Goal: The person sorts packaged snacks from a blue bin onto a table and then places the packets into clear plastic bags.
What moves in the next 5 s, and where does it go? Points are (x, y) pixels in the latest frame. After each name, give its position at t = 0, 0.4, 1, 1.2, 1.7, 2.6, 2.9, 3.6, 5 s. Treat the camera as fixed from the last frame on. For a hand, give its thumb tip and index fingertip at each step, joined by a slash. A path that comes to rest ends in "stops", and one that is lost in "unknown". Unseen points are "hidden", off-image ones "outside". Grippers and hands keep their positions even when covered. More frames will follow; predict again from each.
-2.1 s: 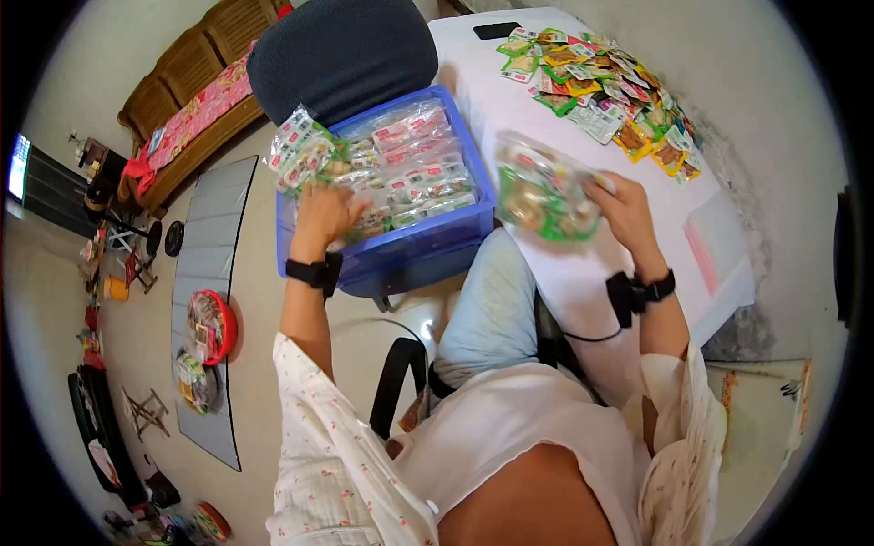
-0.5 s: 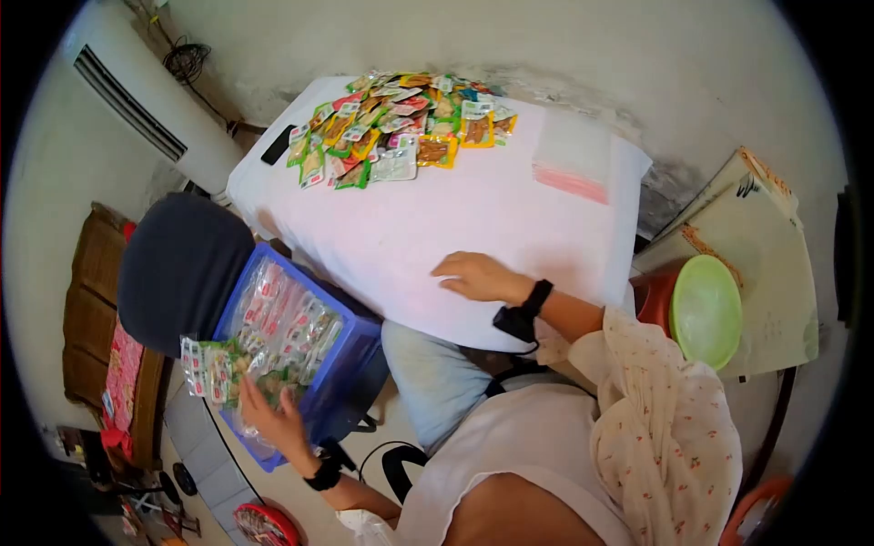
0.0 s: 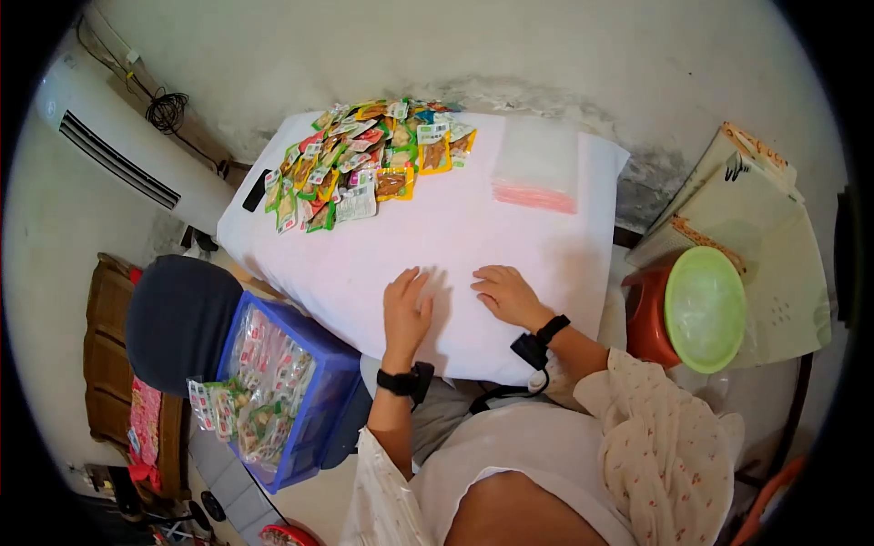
green snack packet: hidden hidden hidden hidden (386, 135) (426, 207) stops
green snack packet: hidden hidden hidden hidden hidden (406, 124) (410, 128) (446, 215) (463, 198)
left hand: (427, 294)/(425, 274) (438, 232)/(436, 221) (428, 229)/(428, 226) (424, 224)/(425, 223) (411, 216)/(414, 216) (385, 215)/(386, 208) (387, 216)/(389, 209) (382, 219)/(389, 210) (345, 161)/(350, 160)
right hand: (483, 294)/(477, 286) (482, 294)/(477, 287) (448, 205)/(447, 198) (435, 178)/(435, 172) (407, 143)/(408, 143) (424, 145)/(420, 142) (413, 143)/(413, 139) (443, 181)/(435, 179) (434, 219)/(430, 208)

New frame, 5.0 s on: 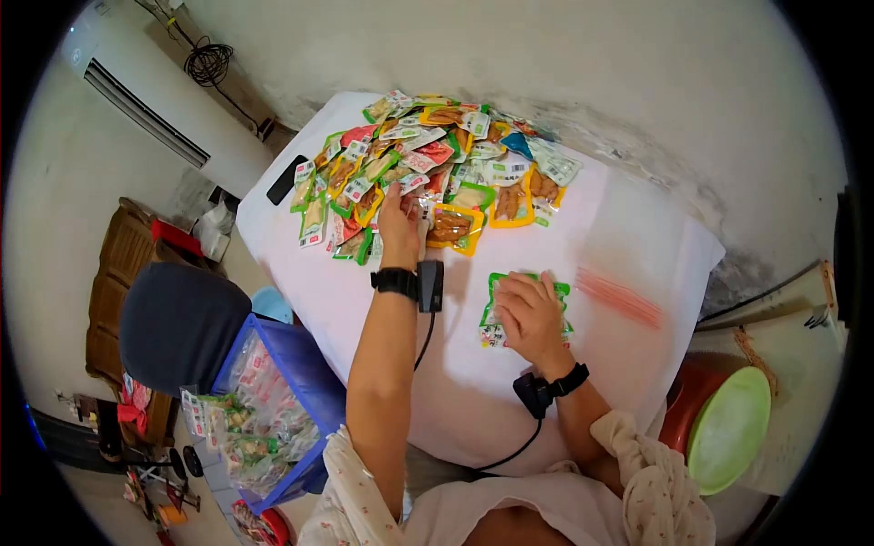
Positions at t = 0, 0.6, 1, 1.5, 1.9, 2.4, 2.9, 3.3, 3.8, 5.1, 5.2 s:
clear zip bag with red seal: (628, 259) (628, 259) (628, 259) (628, 259) (628, 259) (628, 259) (638, 252) (635, 245) (639, 248) (515, 350) (511, 350)
green snack packet: (505, 303) (505, 303) (505, 303) (505, 303) (505, 303) (512, 295) (505, 283) stops
green snack packet: (546, 300) hidden hidden hidden hidden (539, 299) hidden hidden hidden (515, 305) (515, 305)
green snack packet: (400, 184) (479, 314) stops
green snack packet: hidden hidden hidden (319, 209) (380, 264) (447, 292) (439, 301) stops
left hand: (396, 182)/(403, 180) (369, 258)/(364, 251) (362, 207)/(342, 207) (329, 204)/(327, 201) (360, 294)/(355, 277) (481, 346)/(456, 299) (490, 368)/(474, 332) (490, 377)/(493, 362) (488, 376)/(494, 363) (500, 403)/(499, 379) (495, 405)/(495, 382)
right hand: (499, 308)/(498, 293) (517, 291)/(517, 276) (516, 292)/(514, 279) (513, 294)/(513, 281) (514, 295)/(516, 282) (506, 342)/(525, 294) (624, 293)/(635, 276) (644, 285)/(642, 285) (652, 276)/(651, 276) (522, 419)/(528, 415) (519, 417)/(525, 415)

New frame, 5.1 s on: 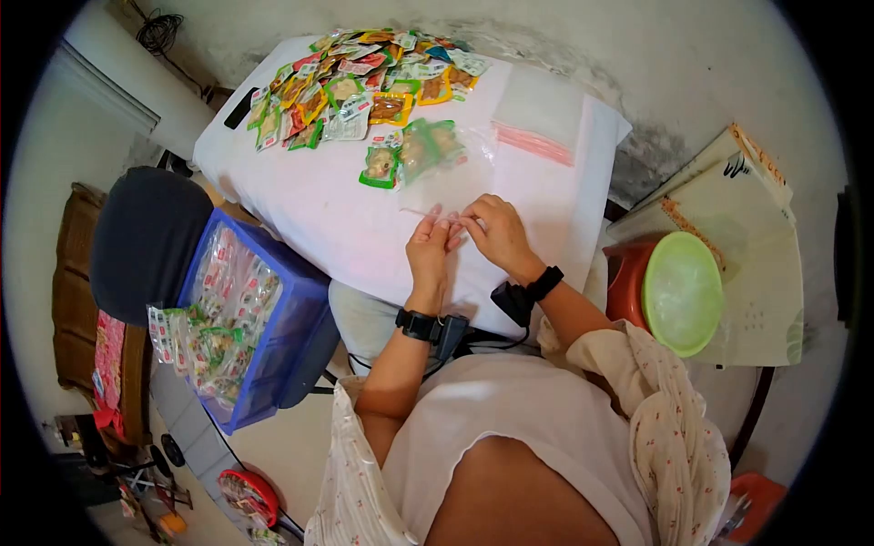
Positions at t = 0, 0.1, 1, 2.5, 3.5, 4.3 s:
clear zip bag with red seal: (448, 173) (445, 174) (435, 187) (340, 161) (358, 194) (368, 220)
green snack packet: (381, 161) (381, 161) (381, 161) hidden (421, 167) (417, 184)
left hand: (443, 215)/(439, 202) (439, 218)/(436, 205) (427, 227)/(430, 231) (313, 218)/(312, 196) (352, 228)/(351, 216) (371, 266)/(365, 245)
right hand: (464, 219)/(469, 216) (461, 219)/(466, 217) (445, 234)/(450, 228) (388, 168)/(375, 137) (428, 168)/(418, 146) (421, 184)/(409, 163)

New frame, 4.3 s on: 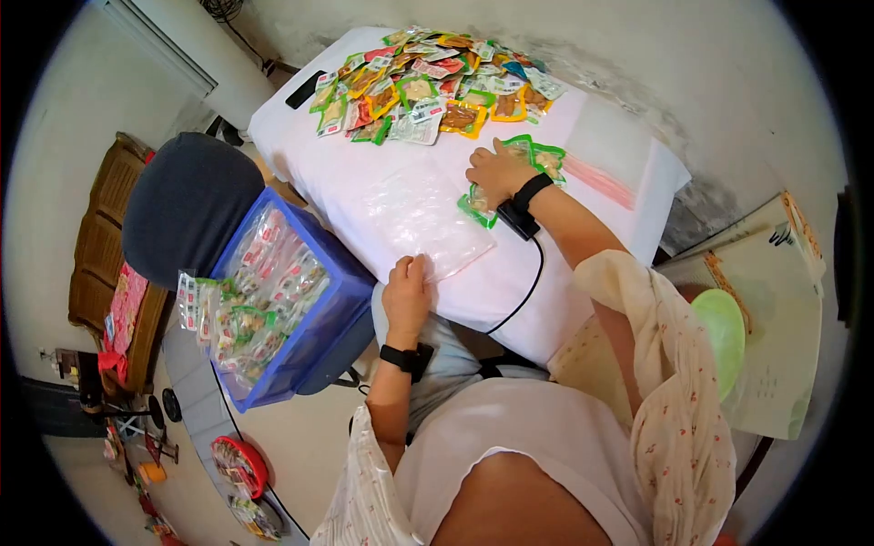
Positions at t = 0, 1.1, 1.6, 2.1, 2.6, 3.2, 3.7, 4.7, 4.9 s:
clear zip bag with red seal: (426, 229) (451, 228) (442, 221) (438, 224) (441, 222) (455, 228) (454, 225) (461, 217) (461, 219)
green snack packet: (481, 202) (505, 285) (488, 257) (466, 245) (471, 233) (477, 236) (475, 209) (471, 181) (471, 186)
left hand: (422, 277)/(420, 254) (447, 262)/(449, 243) (454, 275)/(462, 254) (459, 277)/(460, 249) (455, 274)/(457, 251) (487, 290)/(486, 263) (486, 261)/(481, 228) (483, 225)/(480, 194) (482, 251)/(478, 220)
right hand: (486, 203)/(476, 179) (521, 281)/(510, 266) (511, 258)/(520, 231) (498, 242)/(508, 221) (502, 241)/(504, 236) (503, 261)/(505, 263) (503, 262)/(506, 262) (503, 264)/(506, 264) (540, 224)/(547, 217)

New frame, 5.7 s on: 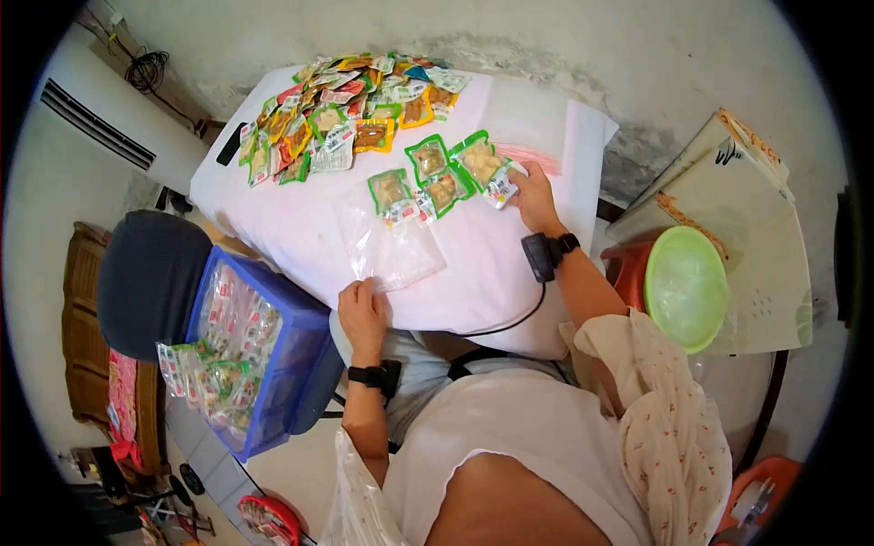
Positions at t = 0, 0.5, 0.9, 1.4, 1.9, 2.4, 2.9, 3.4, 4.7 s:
clear zip bag with red seal: (389, 235) (406, 243) (404, 242) (397, 240) (392, 233) (390, 235) (390, 234) (396, 237) (401, 237)
green snack packet: (486, 167) (451, 288) (415, 271) (403, 260) (374, 248) (362, 232) stops
green snack packet: (444, 192) (444, 192) (444, 192) (444, 192) (444, 192) (444, 192) (444, 192) (444, 192) (503, 219)
left hand: (377, 291)/(370, 276) (395, 288)/(393, 278) (400, 294)/(398, 276) (405, 301)/(400, 282) (402, 297)/(399, 281) (400, 294)/(397, 280) (395, 296)/(390, 279) (396, 301)/(397, 289) (418, 284)/(415, 274)
right hand: (509, 166)/(509, 162) (477, 276)/(471, 272) (437, 265)/(433, 260) (436, 269)/(433, 253) (420, 242)/(399, 244) (408, 225)/(385, 230) (404, 233)/(383, 234) (484, 218)/(481, 218) (513, 239)/(528, 213)

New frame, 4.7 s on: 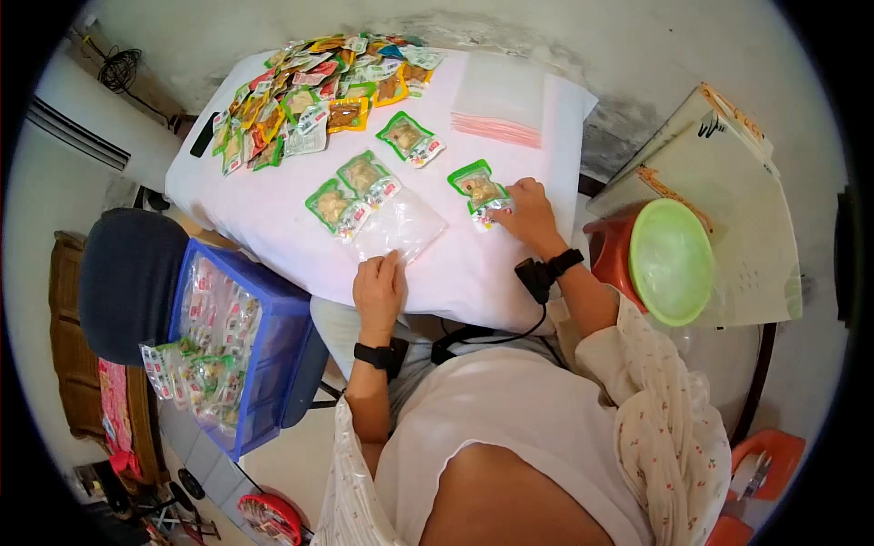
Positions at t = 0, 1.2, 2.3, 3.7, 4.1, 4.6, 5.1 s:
clear zip bag with red seal: (378, 214) (368, 213) (367, 206) (372, 206) (372, 206) (368, 203) (362, 205)
green snack packet: (410, 139) (410, 139) (410, 139) (434, 132) (463, 251) (379, 215) (357, 218)
green snack packet: (482, 192) (379, 215) (360, 182) stops
left hand: (398, 262)/(395, 252) (392, 249)/(392, 233) (394, 241)/(389, 229) (383, 258)/(382, 247) (383, 248)/(381, 237) (385, 254)/(382, 236) (382, 257)/(380, 237)
right hand: (493, 213)/(508, 186) (401, 229)/(394, 209) (389, 211)/(383, 191) (445, 135)/(443, 126) (483, 246)/(472, 240) (395, 221)/(382, 212) (380, 218)/(378, 211)

